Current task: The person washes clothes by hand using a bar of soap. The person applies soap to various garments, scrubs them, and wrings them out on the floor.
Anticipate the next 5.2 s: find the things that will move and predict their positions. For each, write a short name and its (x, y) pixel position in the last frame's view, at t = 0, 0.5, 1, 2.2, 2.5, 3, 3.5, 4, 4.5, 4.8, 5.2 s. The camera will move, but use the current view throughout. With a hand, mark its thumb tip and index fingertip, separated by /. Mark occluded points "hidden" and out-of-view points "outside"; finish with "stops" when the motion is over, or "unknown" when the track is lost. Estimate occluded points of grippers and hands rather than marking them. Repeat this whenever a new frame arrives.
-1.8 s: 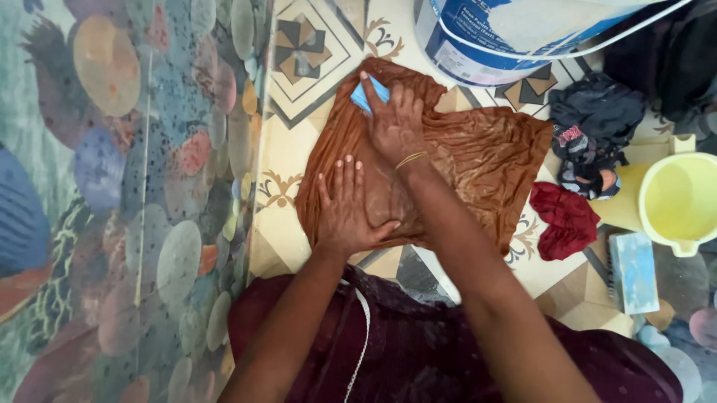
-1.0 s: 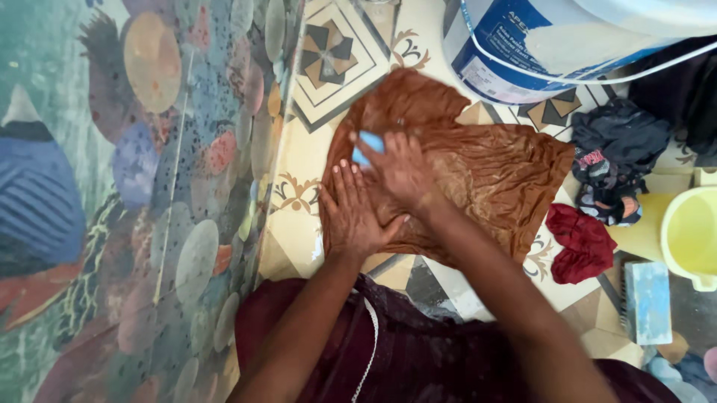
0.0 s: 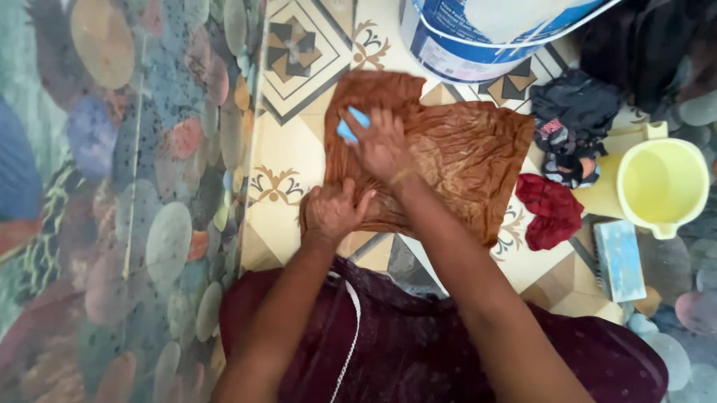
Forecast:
rust-brown shorts: (431, 162) (430, 168) (430, 166) (398, 166) (399, 173) (427, 198) (394, 187) (390, 187) (397, 184) (393, 185) (406, 169)
blue soap bar: (353, 124) (357, 120) (376, 74) (425, 224) (498, 214) (446, 212) (454, 169) (451, 161) (497, 128) (427, 141) (382, 192)
left hand: (373, 192)/(349, 186) (367, 208)/(356, 210) (365, 208)/(355, 208) (406, 163)/(382, 138) (445, 206)/(411, 170) (407, 245)/(414, 204) (350, 226)/(370, 205) (347, 224)/(350, 205) stops
right hand: (350, 137)/(348, 103) (346, 153)/(339, 128) (364, 83)/(367, 82) (421, 220)/(454, 203) (504, 204)/(507, 193) (437, 223)/(458, 192) (441, 176)/(452, 166) (438, 171)/(441, 160) (471, 140)/(477, 131) (424, 159)/(418, 153) (390, 194)/(382, 179)

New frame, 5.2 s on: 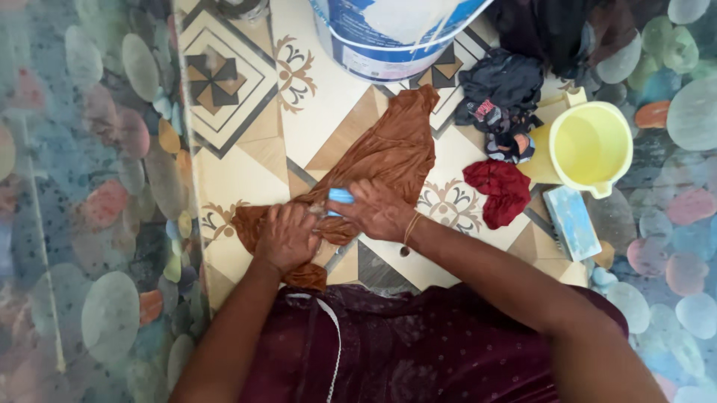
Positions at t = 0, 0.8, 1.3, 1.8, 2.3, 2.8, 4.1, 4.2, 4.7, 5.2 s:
rust-brown shorts: (361, 174) (355, 194) (346, 184) (355, 187) (357, 193) (393, 222) (372, 196) (376, 192) (381, 202) (382, 195)
blue soap bar: (341, 201) (380, 145) (393, 156) (555, 232) (582, 225) stops
left hand: (315, 236)/(312, 218) (310, 239)/(305, 223) (310, 235)/(306, 218) (309, 234)/(313, 208) (317, 220)/(308, 206) (366, 245)/(372, 237) (345, 181)/(334, 164) (362, 177)/(369, 176) (368, 202)/(375, 193) (365, 174)/(367, 192)
right hand: (349, 201)/(339, 188) (382, 152)/(378, 136) (388, 175)/(380, 145) (556, 248)/(567, 215) (520, 264)/(554, 222) (410, 225)/(411, 191) (382, 181)/(407, 164) (372, 185)/(376, 182) (387, 192)/(384, 191) (384, 185)/(396, 183)

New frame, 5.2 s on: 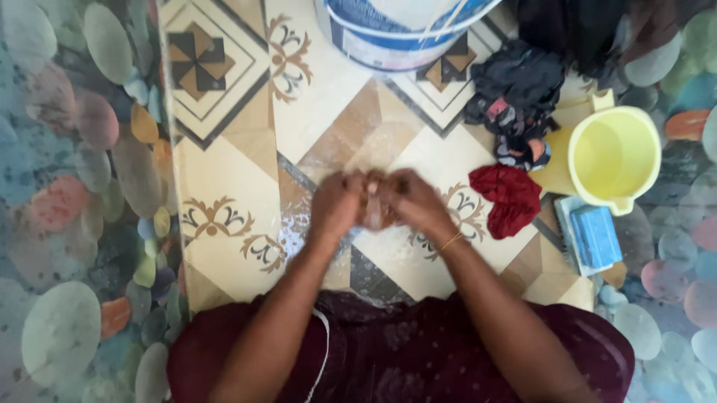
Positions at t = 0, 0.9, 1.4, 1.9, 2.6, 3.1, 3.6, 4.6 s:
rust-brown shorts: (375, 201) (374, 204) (371, 200) (368, 202) (373, 208) (370, 197) (369, 218) (369, 217)
left hand: (358, 178)/(359, 197) (364, 180)/(352, 188) (372, 190)/(366, 203) (353, 174)/(338, 157) (368, 207)/(366, 209) (368, 182)/(358, 182) (372, 211)/(364, 206) (365, 184)/(366, 198)
right hand: (378, 192)/(392, 189) (361, 201)/(377, 174) (376, 191)/(375, 191) (373, 203)/(388, 178) (367, 210)/(363, 201) (366, 187)/(380, 180) (374, 208)/(370, 199) (362, 236)/(365, 194)

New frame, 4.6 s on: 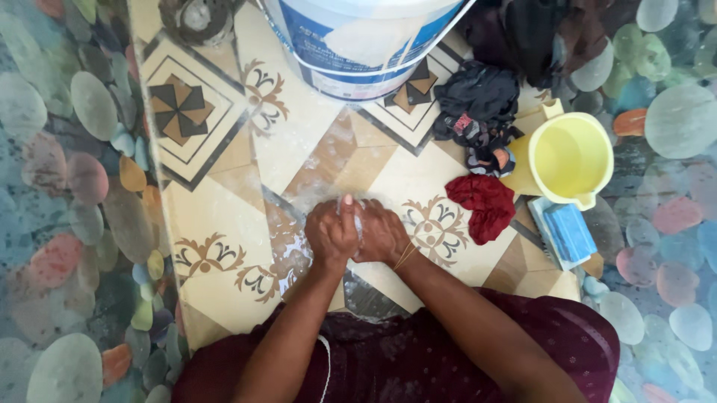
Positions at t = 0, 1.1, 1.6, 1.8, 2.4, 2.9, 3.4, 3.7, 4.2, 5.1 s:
dark grey shorts with pink logo: (476, 101) (476, 101) (494, 86) (515, 88) (316, 216) (325, 213) (329, 210) (334, 209) (336, 223) (344, 202)
left hand: (346, 197)/(350, 209) (469, 142)/(464, 112) (477, 77)/(475, 71) (471, 63)/(468, 65) (245, 225)/(225, 215) (320, 234)/(288, 212) (284, 215)/(297, 215) (303, 216)/(296, 212) (322, 221)/(302, 200) (320, 242)/(316, 217)
right hand: (353, 246)/(352, 205) (680, 128)/(676, 109) (604, 112)/(614, 97) (560, 122)/(587, 84) (386, 188)/(391, 172) (367, 237)/(384, 219) (374, 205)/(377, 190) (367, 190)/(365, 187) (354, 208)/(358, 188) (379, 181)/(370, 161)

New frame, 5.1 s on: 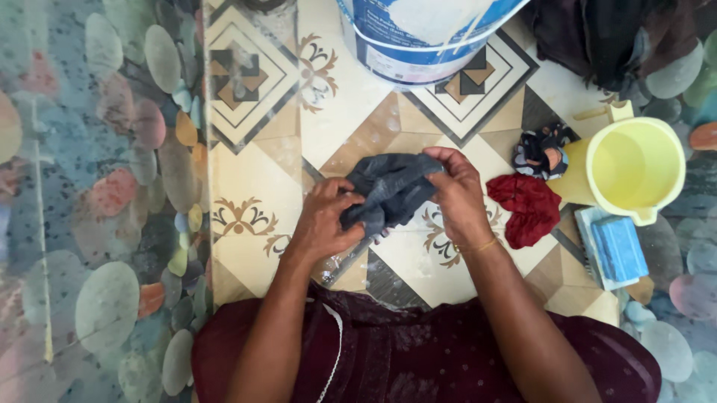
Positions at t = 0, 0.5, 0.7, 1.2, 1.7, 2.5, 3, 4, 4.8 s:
dark grey shorts with pink logo: (389, 191) (373, 207) (394, 215) (404, 251) (447, 279) (452, 307) (479, 212) (374, 165) (377, 176)
left hand: (358, 227)/(359, 202) (378, 208)/(375, 179) (388, 203)/(390, 183) (368, 230)/(364, 220) (388, 328)/(405, 300) (341, 261)/(334, 260) (333, 181)/(344, 150) (387, 235)/(331, 175) (383, 235)/(330, 180)
right hand: (428, 174)/(422, 154) (375, 205)/(370, 183) (387, 194)/(398, 160) (435, 230)/(463, 209) (501, 238)/(491, 225) (588, 275)/(581, 250) (529, 302)/(524, 280) (418, 196)/(426, 169) (439, 197)/(427, 193)

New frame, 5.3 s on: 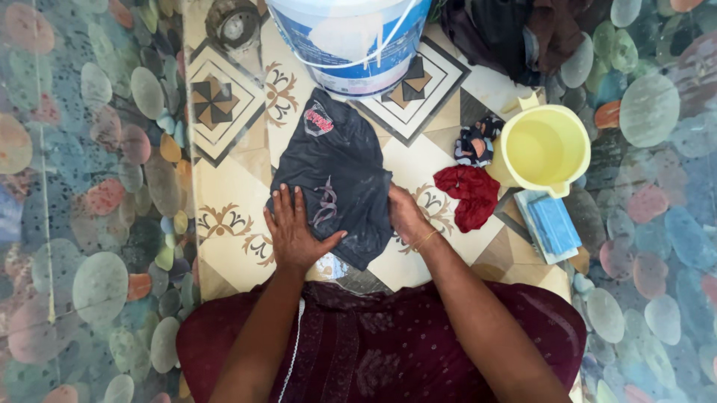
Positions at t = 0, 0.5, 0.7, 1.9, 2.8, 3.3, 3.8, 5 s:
blue soap bar: (553, 224) (553, 224) (553, 224) (553, 224) (553, 224) (553, 224) (553, 224) (508, 186)
dark grey shorts with pink logo: (335, 179) (334, 179) (331, 177) (331, 180) (344, 186) (341, 192) (348, 185) (341, 175)
left hand: (344, 234)/(294, 189) (344, 234)/(295, 188) (343, 233)/(294, 188) (344, 236)/(294, 190) (341, 237)/(294, 189) (316, 227)/(280, 169) (334, 222)/(304, 156) (317, 226)/(285, 186)
right hand: (381, 184)/(363, 185) (377, 196)/(369, 176) (364, 204)/(366, 187) (355, 199)/(360, 186) (435, 149)/(430, 153) (422, 183)/(431, 185) (411, 191)/(413, 172) (494, 209)/(492, 191)

